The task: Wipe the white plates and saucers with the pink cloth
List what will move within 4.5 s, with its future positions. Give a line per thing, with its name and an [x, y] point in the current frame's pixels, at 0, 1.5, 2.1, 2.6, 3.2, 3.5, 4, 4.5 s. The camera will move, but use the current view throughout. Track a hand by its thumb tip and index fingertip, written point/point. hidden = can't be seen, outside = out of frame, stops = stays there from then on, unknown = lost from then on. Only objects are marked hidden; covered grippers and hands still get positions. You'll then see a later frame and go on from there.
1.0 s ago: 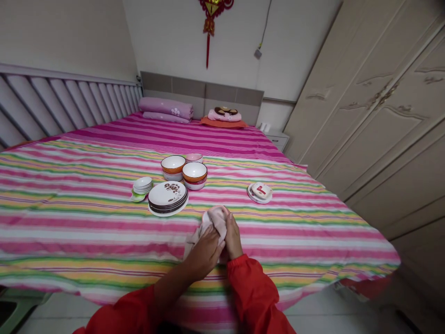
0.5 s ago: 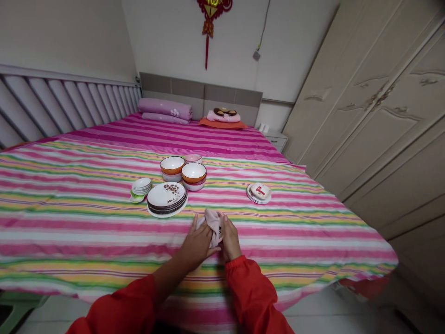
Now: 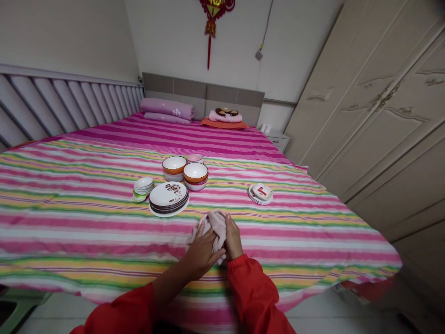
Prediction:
pale pink cloth: [211, 228] [205, 232] [211, 246] [206, 232] [214, 244] [203, 240] [209, 246] [209, 225]
left hand: [224, 250]/[228, 228] [211, 218]/[213, 217] [210, 220]/[211, 221] [211, 219]/[215, 214] [213, 222]/[215, 223] [207, 222]/[208, 214] [208, 221]/[211, 220] [217, 242]/[224, 232]
right hand: [229, 213]/[219, 210] [225, 212]/[217, 218] [231, 216]/[222, 221] [222, 214]/[217, 216] [234, 214]/[226, 216] [222, 217]/[218, 220] [229, 217]/[225, 215] [226, 215]/[218, 213]

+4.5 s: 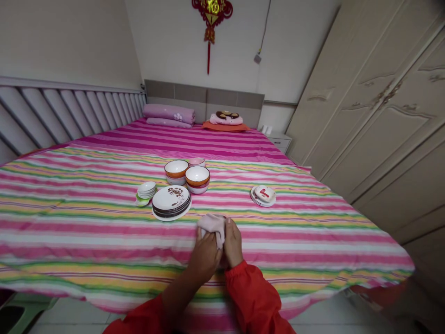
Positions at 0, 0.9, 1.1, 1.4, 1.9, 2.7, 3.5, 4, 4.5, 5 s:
pale pink cloth: [212, 228] hidden hidden hidden [213, 236] [212, 243] [212, 245] [213, 251] [215, 253] [205, 245]
small square dish with cartoon print: [224, 226] [220, 229] [220, 229] [222, 227] [227, 225] [219, 233] [217, 231] [218, 228] [220, 226] [214, 223]

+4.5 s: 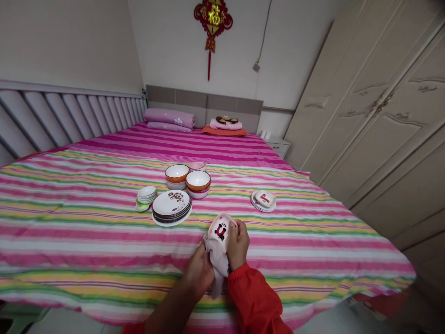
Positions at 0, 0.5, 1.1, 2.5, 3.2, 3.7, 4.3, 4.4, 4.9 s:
pale pink cloth: [217, 260] [206, 252] [195, 245] [209, 237] [197, 244] stops
small square dish with cartoon print: [221, 232] [215, 228] [217, 235] [224, 234] [268, 201] [267, 200] stops
left hand: [213, 236]/[222, 232] [202, 230]/[203, 222] [202, 235]/[200, 227] [217, 247]/[220, 244] [195, 226]/[198, 236] [196, 227]/[200, 233] [196, 227]/[200, 234] [196, 228]/[201, 235] [196, 227]/[202, 231]
right hand: [233, 222]/[231, 222] [228, 228]/[227, 229] [232, 225]/[224, 217] [235, 224]/[229, 228] [278, 203]/[271, 206] unknown

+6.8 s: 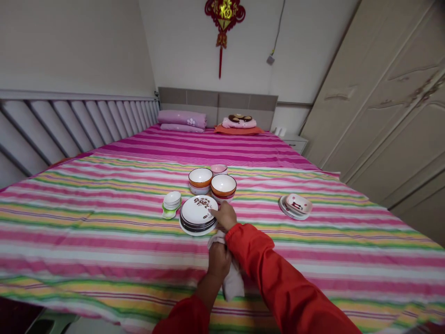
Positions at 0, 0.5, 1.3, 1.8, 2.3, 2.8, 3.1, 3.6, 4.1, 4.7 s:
pale pink cloth: [229, 269] [230, 261] [227, 254] [248, 231] [229, 235] [250, 226] [237, 218] [238, 245] [244, 220] [231, 245]
white plate with brown flower pattern: [200, 210] [216, 216] [249, 229] [246, 228] stops
left hand: [227, 246]/[230, 246] [230, 238]/[232, 241] [228, 242]/[229, 235] [262, 246]/[262, 239] [245, 251]/[240, 249] [264, 242]/[262, 239] [250, 230]/[245, 229] [252, 264]/[252, 259] [255, 231]/[252, 230] [245, 262]/[244, 256]

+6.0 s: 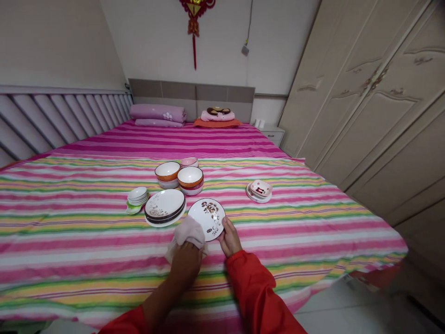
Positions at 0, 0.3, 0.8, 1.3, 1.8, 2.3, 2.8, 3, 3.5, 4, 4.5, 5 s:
pale pink cloth: [188, 235] [200, 234] [195, 210] [189, 237] [206, 213] [185, 217] [195, 232] [202, 223] [185, 216] [188, 229] [180, 234] [182, 219]
white plate with brown flower pattern: [207, 219] [207, 218] [207, 219] [206, 220] [207, 217] [206, 221] [206, 218] [207, 216] [206, 220] [206, 223] [197, 230] [205, 220]
left hand: [200, 247]/[200, 246] [217, 246]/[218, 242] [208, 219]/[207, 218] [203, 250]/[205, 247] [221, 224]/[220, 222] [199, 222]/[198, 223] [214, 247]/[215, 245] [220, 232]/[220, 232] [195, 224]/[197, 225] [193, 221]/[192, 223] [189, 226]/[186, 226] [190, 217]/[193, 221]
right hand: [223, 217]/[220, 214] [223, 217]/[221, 215] [222, 217]/[219, 214] [222, 217]/[219, 214] [223, 216]/[221, 213] [222, 217]/[220, 215] [223, 217]/[220, 214] [223, 217]/[219, 216] [222, 217]/[219, 216] [222, 218]/[219, 216] [197, 254]/[197, 233] [211, 224]/[209, 219]

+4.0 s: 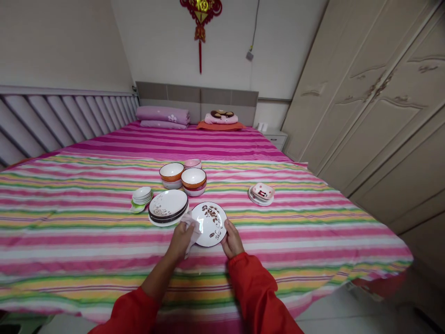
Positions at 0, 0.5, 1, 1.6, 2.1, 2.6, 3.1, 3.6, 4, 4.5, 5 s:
pale pink cloth: [191, 229] [183, 234] [185, 218] [207, 212] [195, 227] [212, 232] [213, 214] [199, 221] [209, 222] [200, 225] [214, 224]
white plate with brown flower pattern: [208, 224] [200, 230] [208, 220] [215, 222] [216, 224] [215, 222] [217, 225] [215, 225] stops
left hand: [195, 221]/[195, 224] [191, 226]/[188, 227] [193, 217]/[196, 221] [217, 216]/[219, 216] [206, 237]/[207, 234] [224, 248]/[229, 238] [226, 214]/[226, 215] [208, 230]/[210, 230] [223, 230]/[224, 227] [207, 235]/[209, 236] [227, 234]/[230, 226]
right hand: [224, 220]/[221, 217] [199, 254]/[200, 233] [213, 225]/[211, 220] [221, 226]/[221, 219] [227, 221]/[225, 217] stops

